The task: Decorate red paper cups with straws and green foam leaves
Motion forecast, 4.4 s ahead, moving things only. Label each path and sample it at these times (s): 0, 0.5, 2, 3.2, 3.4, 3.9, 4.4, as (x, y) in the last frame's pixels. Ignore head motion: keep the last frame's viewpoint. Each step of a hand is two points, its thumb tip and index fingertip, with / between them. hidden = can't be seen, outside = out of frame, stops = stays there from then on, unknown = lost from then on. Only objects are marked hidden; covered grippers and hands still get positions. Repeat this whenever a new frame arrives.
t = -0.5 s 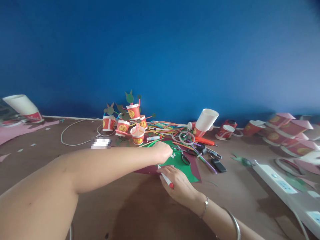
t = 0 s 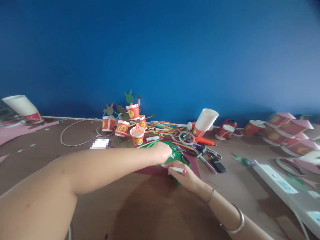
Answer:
white marker with red end: (176, 169) (183, 160) (188, 155) (179, 164) (185, 158) stops
small dark cylinder with round silver top: hidden hidden (163, 161) (156, 149) (161, 157) (163, 161) (164, 161)
green foam sheet: (175, 159) (172, 158) (168, 152) (163, 157) (168, 158) stops
left hand: (162, 161)/(163, 159) (162, 159)/(161, 160) (166, 167)/(165, 157) (160, 150)/(156, 148) (164, 162)/(162, 154) (164, 167)/(166, 157) (165, 169)/(164, 152)
right hand: (170, 169)/(165, 169) (179, 157)/(174, 159) (182, 149)/(176, 153) (172, 165)/(172, 164) (178, 158)/(177, 157) stops

